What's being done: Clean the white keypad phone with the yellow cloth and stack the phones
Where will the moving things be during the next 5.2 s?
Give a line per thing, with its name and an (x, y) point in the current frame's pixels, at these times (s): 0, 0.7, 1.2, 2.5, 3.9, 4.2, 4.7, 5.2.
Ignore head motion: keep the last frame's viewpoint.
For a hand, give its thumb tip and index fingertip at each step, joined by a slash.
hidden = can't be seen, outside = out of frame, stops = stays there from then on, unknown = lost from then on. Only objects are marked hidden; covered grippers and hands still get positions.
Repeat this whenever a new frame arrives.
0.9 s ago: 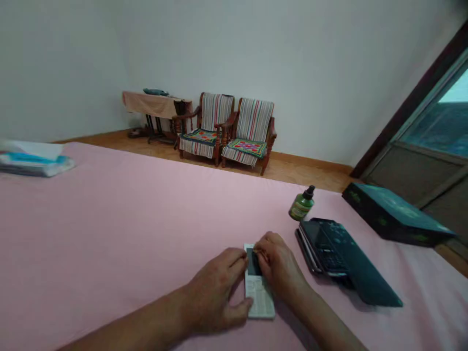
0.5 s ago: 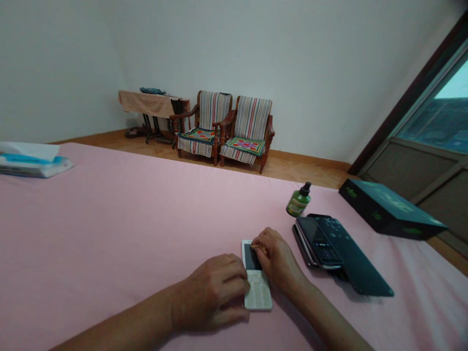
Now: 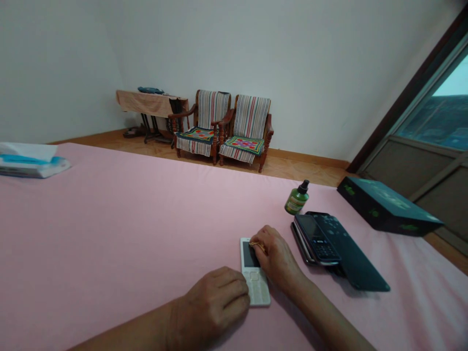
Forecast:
small yellow cloth: (257, 245) (257, 244) (248, 246) (260, 247) (263, 254) (262, 259) (262, 253) (262, 243)
left hand: (251, 304)/(252, 309) (251, 305)/(246, 317) (254, 308)/(249, 315) (252, 298)/(251, 309) (253, 299)/(249, 310) (253, 299)/(248, 307) stops
right hand: (257, 245)/(252, 250) (257, 245)/(251, 251) (247, 245)/(239, 250) (260, 247)/(253, 251) (265, 253)/(258, 261) (265, 260)/(259, 268) (266, 255)/(259, 263) (262, 242)/(256, 246)

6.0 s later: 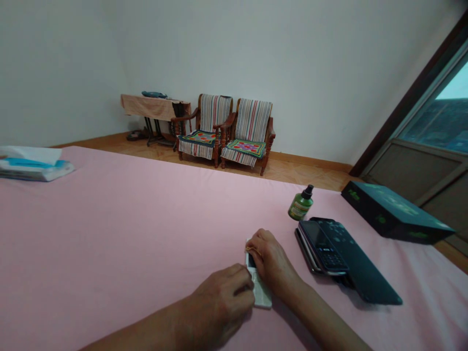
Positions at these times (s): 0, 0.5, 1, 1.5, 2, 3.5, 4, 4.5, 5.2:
small yellow cloth: (252, 250) (253, 270) (252, 238) hidden hidden (272, 279) (266, 277) (267, 278) (280, 282)
left hand: (249, 307)/(251, 314) (253, 304)/(252, 315) (252, 306)/(250, 316) (255, 306)/(251, 315) (257, 310)/(250, 316) (257, 316)/(252, 329) stops
right hand: (253, 249)/(246, 255) (256, 270)/(252, 281) (252, 236)/(246, 241) (248, 266)/(242, 277) (246, 243)/(239, 247) (272, 280)/(265, 289) (266, 277)/(259, 286) (267, 279)/(260, 288) (283, 282)/(274, 288)

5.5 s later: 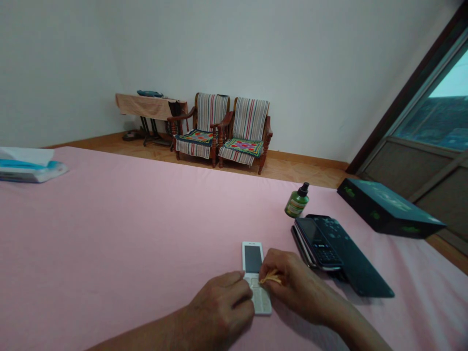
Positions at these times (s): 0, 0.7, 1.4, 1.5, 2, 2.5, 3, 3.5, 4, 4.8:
small yellow cloth: (271, 278) (266, 244) (259, 250) (252, 247) (256, 246) (261, 256) (250, 276) (250, 278) (247, 276) (247, 275)
right hand: (271, 279)/(262, 280) (264, 243)/(259, 249) (261, 248)/(254, 255) (253, 246)/(246, 253) (255, 247)/(249, 253) (261, 255)/(255, 262) (254, 276)/(248, 288) stops

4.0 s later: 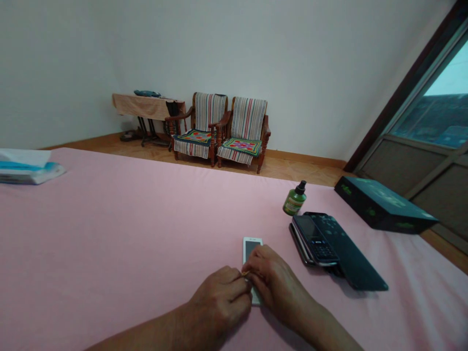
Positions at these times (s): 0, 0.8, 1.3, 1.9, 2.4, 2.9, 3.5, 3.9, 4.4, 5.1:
white keypad phone: (253, 271) (253, 271) (248, 265) (246, 261) stops
small yellow cloth: (246, 274) (246, 273) (256, 266) (256, 263) (253, 263) (255, 264) (251, 270) (242, 264) (246, 276) (244, 272)
left hand: (254, 305)/(245, 319) (253, 304)/(248, 316) (247, 294)/(243, 307) (238, 292)/(253, 261) (241, 293)/(252, 270) (242, 295)/(251, 268) (242, 295)/(250, 262) (243, 297)/(253, 266) (243, 298)/(250, 269) (244, 295)/(250, 269)
right hand: (254, 276)/(248, 286) (252, 275)/(246, 286) (259, 267)/(252, 275) (258, 265)/(252, 274) (256, 263)/(250, 273) (258, 265)/(253, 276) (255, 271)/(249, 279) (248, 268)/(240, 269) (251, 275)/(244, 283) (249, 271)/(244, 279)

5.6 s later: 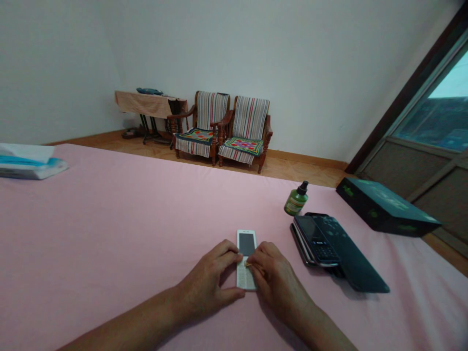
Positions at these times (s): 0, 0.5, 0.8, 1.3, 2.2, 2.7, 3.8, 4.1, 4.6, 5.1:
small yellow cloth: (250, 264) (246, 274) (236, 276) (242, 273) (238, 266) (272, 259) (269, 264) (262, 268) (240, 272) (273, 258)
left hand: (242, 295)/(250, 270) (244, 296)/(251, 262) (244, 293)/(248, 274) (243, 296)/(251, 262) (245, 297)/(250, 269) (242, 298)/(250, 256) (242, 296)/(251, 259) (242, 296)/(251, 261) (246, 295)/(250, 273) (245, 298)/(252, 263)
right hand: (252, 265)/(245, 272) (251, 274)/(246, 287) (243, 272)/(235, 281) (247, 274)/(241, 283) (242, 267)/(235, 273) (270, 260)/(265, 266) (267, 266)/(262, 269) (262, 269)/(258, 275) (242, 271)/(236, 278) (269, 259)/(265, 267)

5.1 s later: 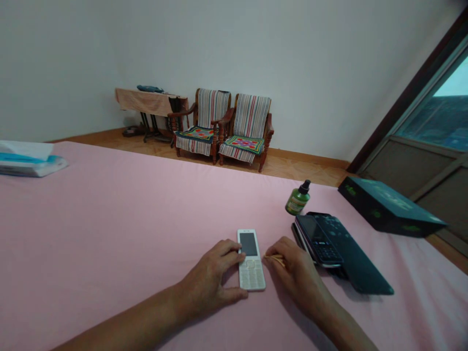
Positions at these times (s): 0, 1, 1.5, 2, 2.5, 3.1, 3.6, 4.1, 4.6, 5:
small yellow cloth: (274, 258) (277, 293) (263, 274) (247, 277) (241, 279) (270, 277) (252, 277) (269, 269) (272, 275) (264, 273)
right hand: (270, 259)/(266, 267) (277, 298)/(270, 301) (268, 274)/(263, 281) (252, 275)/(250, 285) (246, 276)/(243, 288) (270, 279)/(265, 284) (251, 277)/(248, 287) (263, 271)/(259, 277) (271, 276)/(266, 282) (263, 273)/(259, 279)

